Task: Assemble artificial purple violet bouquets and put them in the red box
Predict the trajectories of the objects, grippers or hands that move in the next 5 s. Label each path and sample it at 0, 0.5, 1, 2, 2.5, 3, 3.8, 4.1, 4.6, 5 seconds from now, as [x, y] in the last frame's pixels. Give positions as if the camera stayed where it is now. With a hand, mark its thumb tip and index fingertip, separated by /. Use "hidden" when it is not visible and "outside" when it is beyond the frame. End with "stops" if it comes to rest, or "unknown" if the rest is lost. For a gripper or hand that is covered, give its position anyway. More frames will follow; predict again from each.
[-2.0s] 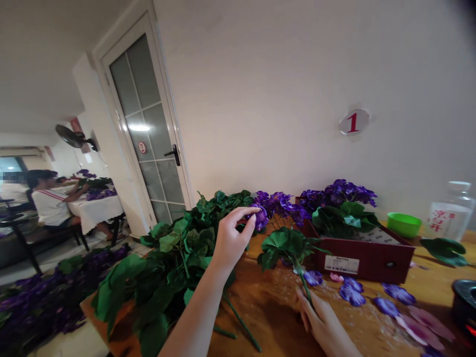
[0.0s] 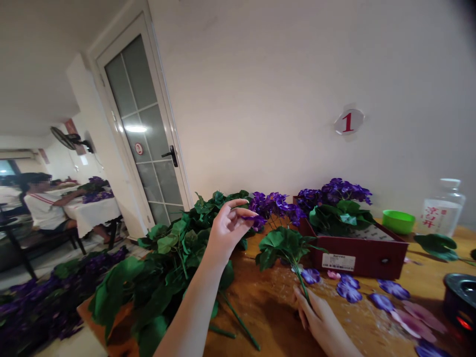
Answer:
purple violet bouquet with green leaves: [283, 238] [284, 237] [296, 234] [289, 234] stops
single purple violet blossom: hidden [246, 218] [248, 218] [242, 260] [241, 267] stops
tiny white flower center piece: hidden hidden hidden hidden hidden hidden [247, 217] [238, 207] stops
right hand: [294, 290]/[293, 308] [295, 289]/[293, 305] [300, 285]/[296, 298] [298, 286]/[297, 303] [297, 286]/[295, 302] [297, 286]/[296, 304] [297, 287]/[298, 309] [296, 286]/[297, 306] stops

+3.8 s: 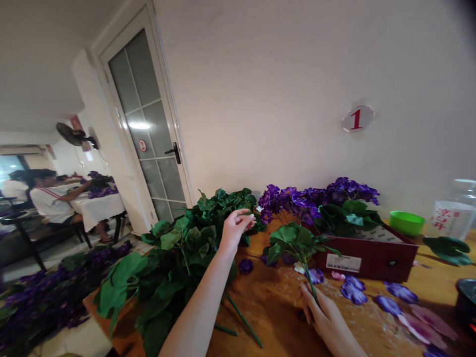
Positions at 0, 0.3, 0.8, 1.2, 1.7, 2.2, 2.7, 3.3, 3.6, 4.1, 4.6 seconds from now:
tiny white flower center piece: [251, 215] [242, 205] [240, 206] [244, 206] [247, 208] [250, 208] [255, 209] [257, 208] [256, 212] [250, 213] [256, 221]
left hand: [253, 215]/[248, 212] [241, 203]/[241, 204] [240, 206]/[239, 205] [242, 209]/[241, 203] [247, 210]/[252, 200] [247, 210]/[249, 204] [246, 214]/[241, 204] [251, 217]/[242, 209] [252, 218]/[241, 212] [246, 213]/[239, 211] [254, 224]/[244, 213]

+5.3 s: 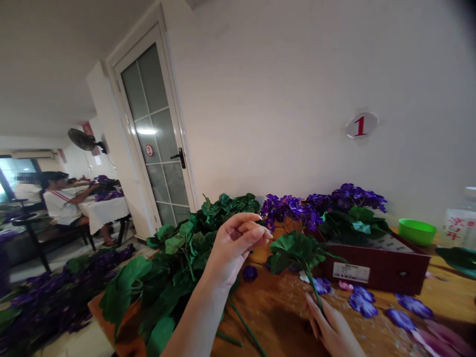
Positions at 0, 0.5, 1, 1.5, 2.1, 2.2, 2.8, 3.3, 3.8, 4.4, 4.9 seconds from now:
tiny white flower center piece: [264, 227] [254, 221] [247, 217] [254, 222] [263, 229] [265, 231] [267, 238] [259, 230] [255, 225] [263, 232] [267, 235]
left hand: [262, 230]/[258, 221] [254, 221]/[253, 237] [248, 219]/[253, 233] [255, 222]/[261, 236] [263, 230]/[258, 239] [264, 231]/[258, 240] [266, 237]/[257, 242] [257, 229]/[254, 238] [254, 227]/[253, 232] [262, 237]/[260, 236] [266, 238]/[262, 238]

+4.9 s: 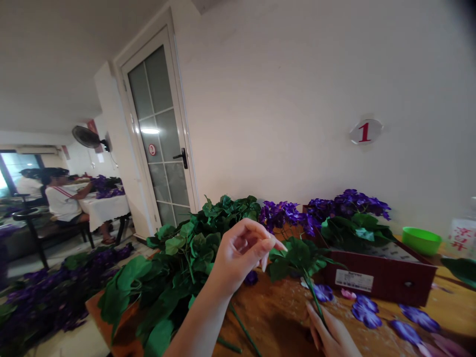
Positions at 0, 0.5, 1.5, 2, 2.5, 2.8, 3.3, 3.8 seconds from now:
tiny white flower center piece: [272, 240] [274, 240] [264, 230] [258, 226] [282, 244] [282, 240] [283, 238] [272, 229]
left hand: [271, 242]/[267, 242] [273, 243]/[268, 240] [267, 233]/[266, 240] [256, 225]/[257, 248] [281, 245]/[278, 248] [283, 243]/[282, 242] [281, 239]/[285, 237] [268, 230]/[272, 227]

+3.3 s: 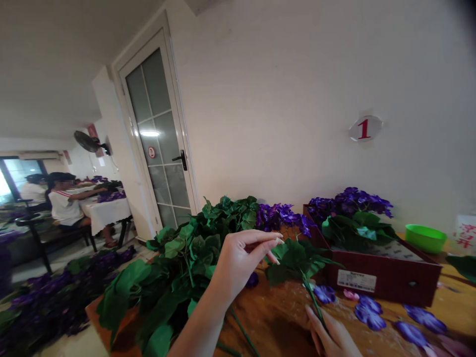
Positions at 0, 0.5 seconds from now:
tiny white flower center piece: [280, 240] [268, 231]
left hand: [278, 241]/[283, 239] [264, 232]/[269, 229]

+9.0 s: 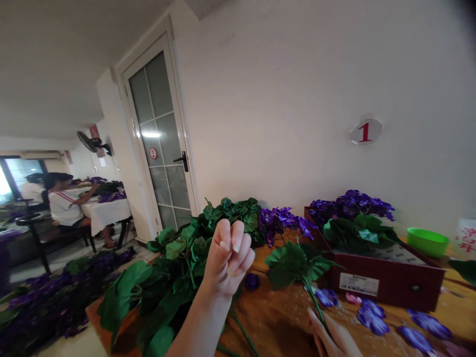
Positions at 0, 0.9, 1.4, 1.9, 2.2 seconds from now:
tiny white flower center piece: [224, 245] [237, 230] [242, 219] [278, 237] [283, 241]
left hand: [224, 243]/[226, 249] [237, 228]/[237, 239] [247, 219]/[245, 231] [279, 235]/[279, 259] [285, 239]/[289, 261]

